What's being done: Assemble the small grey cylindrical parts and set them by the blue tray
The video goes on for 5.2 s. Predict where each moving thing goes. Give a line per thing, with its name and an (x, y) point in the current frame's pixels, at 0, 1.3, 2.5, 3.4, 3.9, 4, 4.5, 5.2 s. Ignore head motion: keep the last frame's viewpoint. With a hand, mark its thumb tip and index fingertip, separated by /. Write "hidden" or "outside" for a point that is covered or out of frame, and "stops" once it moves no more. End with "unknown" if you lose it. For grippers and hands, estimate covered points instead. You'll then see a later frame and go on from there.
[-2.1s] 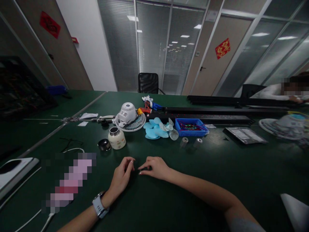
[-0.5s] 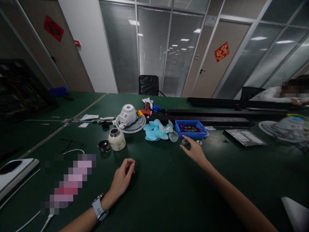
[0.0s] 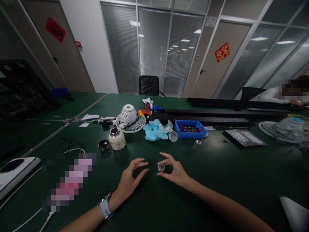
small grey cylindrical motor: (161, 168) (184, 142) stops
small grey cylindrical motor: (197, 144) (197, 144) hidden (198, 143) (185, 163) (173, 167) (154, 169) (161, 169)
tiny metal gear: hidden (141, 174) (183, 138) hidden hidden hidden hidden hidden
left hand: (145, 170)/(143, 160) (137, 166)/(140, 160) (134, 165)/(138, 169) (135, 167)/(138, 170) (141, 170)/(144, 166) (146, 173)/(149, 166) (152, 168)/(151, 165) (138, 170)/(141, 166)
right hand: (159, 176)/(160, 153) (180, 144)/(183, 140) (184, 137)/(184, 137) (194, 144)/(197, 137) (182, 169)/(180, 160) (170, 174)/(168, 164) (150, 177)/(149, 172) (158, 178)/(155, 168)

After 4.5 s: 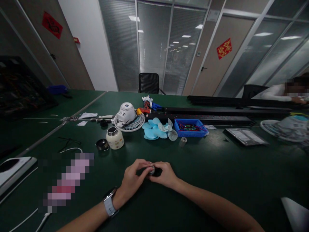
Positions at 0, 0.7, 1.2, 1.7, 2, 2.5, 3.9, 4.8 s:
small grey cylindrical motor: (183, 142) (183, 142) (183, 142) (183, 142) (183, 142) (183, 142) (180, 149) (153, 171)
small grey cylindrical motor: (152, 170) (159, 169) (196, 143) stops
tiny metal gear: hidden (139, 177) (139, 177) (139, 177) (140, 178) (196, 140) hidden hidden
left hand: (150, 169)/(149, 165) (136, 170)/(139, 166) (133, 169)/(138, 171) (131, 168)/(132, 176) (133, 168)/(129, 178) (134, 168)/(131, 178) (135, 169)/(135, 176) (142, 176)/(140, 164)
right hand: (148, 178)/(148, 172) (156, 178)/(153, 168) (191, 145)/(193, 140) (151, 180)/(148, 166) (141, 182)/(141, 176) (199, 139)/(199, 140) (177, 151)/(178, 144) (150, 178)/(148, 168)

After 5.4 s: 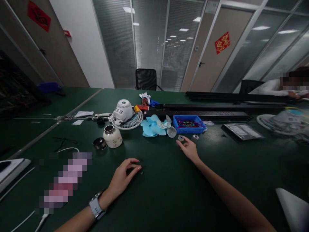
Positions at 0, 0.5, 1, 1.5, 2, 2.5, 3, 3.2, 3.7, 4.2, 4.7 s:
small grey cylindrical motor: (195, 139) (195, 139) (195, 139) (195, 139) (194, 139) (162, 167) (149, 168) (149, 168) (193, 143) (198, 139) (198, 139)
tiny metal gear: (142, 173) (142, 173) (175, 136) (183, 134) hidden hidden hidden hidden hidden hidden hidden
left hand: (140, 168)/(139, 162) (133, 161)/(136, 163) (131, 164)/(132, 172) (133, 165)/(134, 171) (132, 166)/(132, 174) (141, 170)/(146, 174) (141, 167)/(138, 162) (137, 173)/(137, 160) (138, 174)/(137, 158) (131, 164)/(135, 161) (129, 163)/(133, 167)
right hand: (177, 141)/(179, 137) (153, 170)/(151, 158) (175, 138)/(174, 136) (185, 133)/(183, 134) (191, 140)/(193, 135) (159, 177)/(157, 165) (145, 178)/(144, 168) (146, 177)/(144, 166) (190, 147)/(190, 141) (195, 147)/(202, 136) (139, 173)/(138, 170)

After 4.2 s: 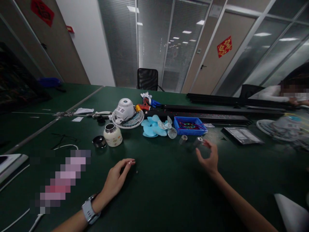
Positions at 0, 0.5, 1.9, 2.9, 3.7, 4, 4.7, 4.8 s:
small grey cylindrical motor: (183, 140) (183, 140) (183, 140) (157, 173) (182, 145) (185, 139) stops
tiny metal gear: hidden hidden hidden hidden hidden (136, 174) (151, 159) (179, 137)
left hand: (131, 164)/(134, 161) (129, 163)/(132, 167) (130, 164)/(133, 169) (157, 172)/(159, 168) (136, 174)/(136, 159) (129, 163)/(133, 159) (124, 159)/(128, 163) (125, 159)/(128, 164)
right hand: (196, 149)/(203, 138) (138, 174)/(137, 170) (185, 141)/(187, 131) (150, 183)/(151, 173) (178, 148)/(178, 142) (182, 142)/(188, 133) (152, 159)/(151, 157) (178, 140)/(176, 139)

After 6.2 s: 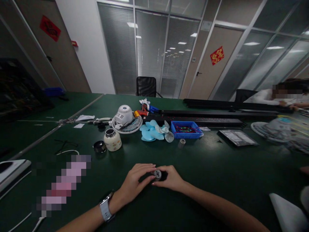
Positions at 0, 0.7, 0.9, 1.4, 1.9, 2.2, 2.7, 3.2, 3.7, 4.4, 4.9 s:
small grey cylindrical motor: (182, 143) (182, 143) (182, 143) (182, 143) (182, 143) (182, 143) (182, 143) (182, 143) (182, 143) (154, 173) (151, 174)
small grey cylindrical motor: (157, 175) (151, 176) (151, 175) (174, 167) (194, 144) stops
tiny metal gear: hidden hidden hidden hidden hidden (135, 175) (168, 151) (195, 141) hidden hidden hidden
left hand: (152, 178)/(156, 171) (153, 175)/(154, 163) (143, 168)/(143, 161) (135, 178)/(138, 162) (134, 174)/(135, 158) (128, 164)/(130, 161) (128, 165)/(131, 162) (128, 165)/(131, 163) (129, 166)/(131, 163) (151, 174)/(152, 169) (140, 169)/(138, 160)
right hand: (154, 186)/(152, 175) (146, 185)/(147, 179) (146, 186)/(145, 176) (169, 173)/(167, 165) (190, 148)/(204, 135) (147, 177)/(144, 163) (170, 152)/(167, 150) (196, 140)/(196, 140) (183, 145)/(184, 135) (150, 183)/(150, 171) (148, 183)/(148, 169)

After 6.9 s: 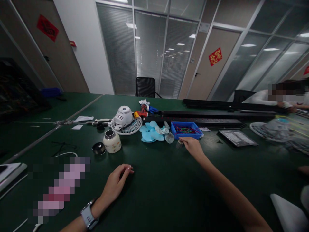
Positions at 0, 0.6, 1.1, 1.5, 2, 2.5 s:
small grey cylindrical motor: (195, 145) (195, 145) (169, 169) (161, 173) (149, 179) (163, 173)
left hand: (130, 169)/(133, 169) (131, 169)/(133, 169) (138, 180)/(141, 170) (151, 177)/(154, 166) (147, 174)/(149, 162) (141, 187)/(143, 170)
right hand: (183, 141)/(178, 139) (191, 146)/(195, 137) (168, 177)/(165, 165) (145, 188)/(144, 181) (145, 188)/(145, 180) (162, 182)/(159, 170)

